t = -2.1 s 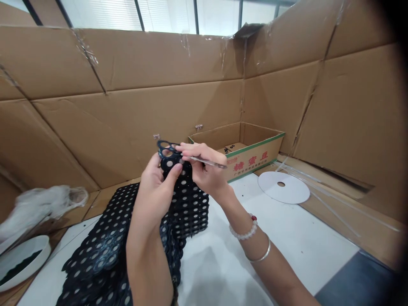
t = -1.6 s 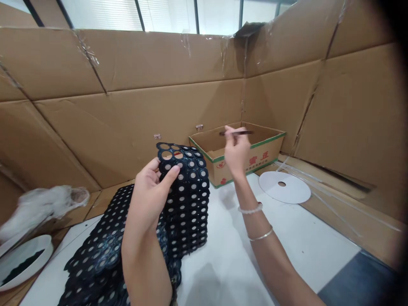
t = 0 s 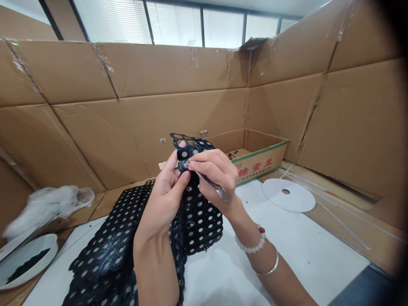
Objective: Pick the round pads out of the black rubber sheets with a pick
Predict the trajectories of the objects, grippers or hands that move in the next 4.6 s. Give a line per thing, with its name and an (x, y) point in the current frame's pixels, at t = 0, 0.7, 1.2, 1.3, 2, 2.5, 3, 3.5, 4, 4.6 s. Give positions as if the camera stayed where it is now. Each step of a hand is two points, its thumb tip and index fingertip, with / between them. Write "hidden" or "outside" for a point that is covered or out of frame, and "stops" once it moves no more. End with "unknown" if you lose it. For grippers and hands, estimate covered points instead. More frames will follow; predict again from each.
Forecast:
black perforated rubber sheet: (196, 197) (199, 205) (193, 186) (188, 196) (189, 192) (187, 185) (202, 196) (205, 193) (183, 190) (188, 186)
metal tweezers-like pick: (210, 183) (216, 154) (253, 135) (238, 140) (209, 171) (204, 174) (218, 151) (229, 141) (233, 144) (210, 173)
left hand: (195, 168)/(188, 141) (204, 170)/(196, 147) (180, 173)/(176, 152) (172, 169)/(168, 155) (173, 166)/(168, 148) (181, 168)/(177, 153) (194, 170)/(195, 156) (201, 174)/(207, 164) (170, 172)/(172, 159) (176, 159)/(176, 144)
right hand: (195, 165)/(188, 176) (204, 153)/(198, 159) (243, 133)/(240, 135) (230, 136)/(229, 138) (188, 166)/(185, 171) (192, 164)/(185, 172) (202, 154)/(197, 160) (217, 138)/(218, 143) (226, 143)/(227, 145) (186, 172)/(183, 173)

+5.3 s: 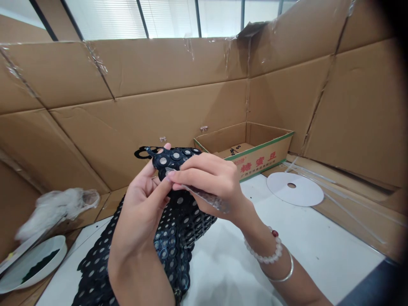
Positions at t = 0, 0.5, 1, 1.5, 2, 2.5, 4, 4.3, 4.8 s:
black perforated rubber sheet: (185, 197) (191, 202) (195, 206) (200, 215) (211, 215) (226, 202) (182, 193) (183, 189) (193, 193)
metal tweezers-like pick: (201, 194) (205, 187) (207, 173) (210, 166) (223, 144) (256, 126) (203, 176) (203, 179) (214, 172)
left hand: (183, 175)/(175, 147) (196, 176)/(184, 140) (203, 178)/(198, 151) (207, 180)/(203, 155) (217, 179)/(212, 160) (222, 184)/(225, 169) (177, 162)/(167, 153) (182, 163)/(173, 151) (193, 164)/(188, 154)
right hand: (176, 178)/(170, 184) (184, 166)/(179, 177) (191, 166)/(187, 180) (194, 168)/(194, 179) (207, 154)/(203, 161) (241, 127)/(241, 134) (184, 170)/(183, 176) (187, 167)/(183, 176) (198, 161)/(194, 170)

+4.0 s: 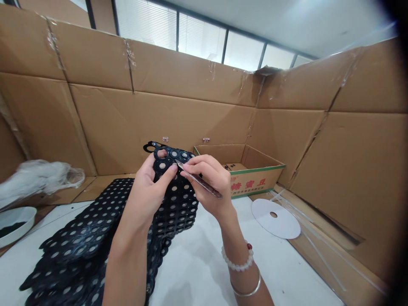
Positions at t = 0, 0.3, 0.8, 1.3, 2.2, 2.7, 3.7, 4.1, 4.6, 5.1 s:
black perforated rubber sheet: (177, 191) (179, 188) (187, 194) (184, 186) (180, 184) (177, 190) (190, 211) (204, 202) (181, 183) (177, 188)
metal tweezers-like pick: (200, 181) (199, 184) (211, 180) (285, 165) (206, 180) (198, 186) (214, 166) (252, 152) (230, 151) (198, 181)
left hand: (180, 163)/(173, 153) (184, 165)/(179, 153) (194, 169)/(191, 158) (186, 172)/(188, 169) (187, 165)/(191, 161) (185, 166)/(185, 146) (198, 178)/(202, 166) (202, 191)/(214, 187) (176, 165)/(176, 153) (181, 163)/(176, 146)
right hand: (185, 171)/(183, 177) (187, 169)/(182, 176) (199, 167)/(194, 173) (265, 152)/(263, 157) (190, 170)/(186, 178) (186, 171)/(180, 182) (209, 164)/(200, 168) (247, 148)/(247, 154) (222, 150)/(219, 151) (186, 174)/(184, 180)

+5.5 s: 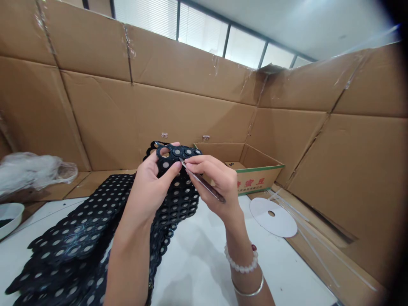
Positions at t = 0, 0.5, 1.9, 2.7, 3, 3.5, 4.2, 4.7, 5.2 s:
black perforated rubber sheet: (178, 185) (175, 188) (179, 190) (177, 196) (182, 190) (196, 193) (175, 195) (172, 196) (184, 193)
metal tweezers-like pick: (204, 182) (193, 182) (204, 171) (197, 187) (211, 183) (255, 161) (206, 179) (199, 186) (201, 181)
left hand: (184, 158)/(180, 143) (181, 168)/(182, 145) (186, 173)/(170, 142) (191, 178)/(176, 144) (192, 175)/(181, 147) (201, 188)/(195, 154) (186, 168)/(182, 154) (176, 171)/(170, 144) (189, 171)/(179, 135)
right hand: (190, 172)/(187, 178) (183, 170)/(181, 178) (192, 166)/(193, 166) (188, 173)/(187, 187) (195, 169)/(190, 179) (240, 149)/(244, 158) (188, 166)/(190, 169) (178, 180)/(180, 189) (193, 167)/(187, 178)

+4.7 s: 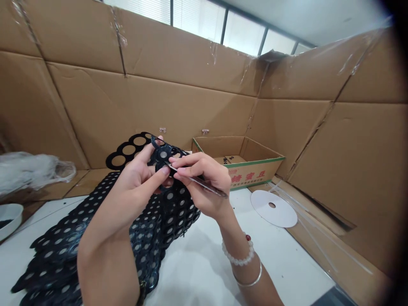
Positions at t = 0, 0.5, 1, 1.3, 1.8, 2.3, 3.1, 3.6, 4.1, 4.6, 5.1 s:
black perforated rubber sheet: (172, 192) (184, 188) (191, 191) (188, 192) (193, 195) (175, 181) (174, 188) (182, 185) (189, 197) (193, 198) (195, 201)
metal tweezers-like pick: (200, 181) (202, 176) (208, 166) (207, 171) (242, 147) (230, 155) (207, 173) (198, 181) (206, 162) (239, 142) (240, 141)
left hand: (175, 166)/(167, 139) (189, 166)/(177, 129) (192, 172)/(181, 139) (191, 172)/(176, 141) (193, 181)/(184, 150) (171, 154)/(152, 135) (182, 156)/(161, 134) unknown
right hand: (177, 175)/(180, 186) (193, 161)/(187, 174) (194, 157)/(194, 167) (191, 161)/(190, 167) (233, 140)/(236, 147) unknown

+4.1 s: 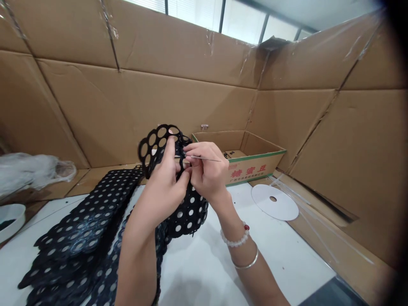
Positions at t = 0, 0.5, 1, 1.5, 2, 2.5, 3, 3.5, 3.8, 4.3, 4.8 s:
black perforated rubber sheet: (186, 194) (191, 195) (193, 198) (183, 195) (178, 200) (170, 185) (163, 188) (162, 194) (164, 196) (175, 197) (182, 197)
metal tweezers-like pick: (203, 158) (236, 136) (237, 135) (212, 142) (281, 133) (218, 143) (193, 167) (181, 174) (178, 167) (194, 142) (236, 132)
right hand: (194, 154)/(185, 161) (224, 137)/(220, 142) (231, 132)/(228, 140) (203, 144)/(196, 150) (268, 130)/(262, 136) (203, 140)/(200, 139) (179, 162)/(176, 166) (176, 162)/(167, 173) (174, 162)/(168, 169) (187, 149)/(193, 153) (227, 130)/(225, 140)

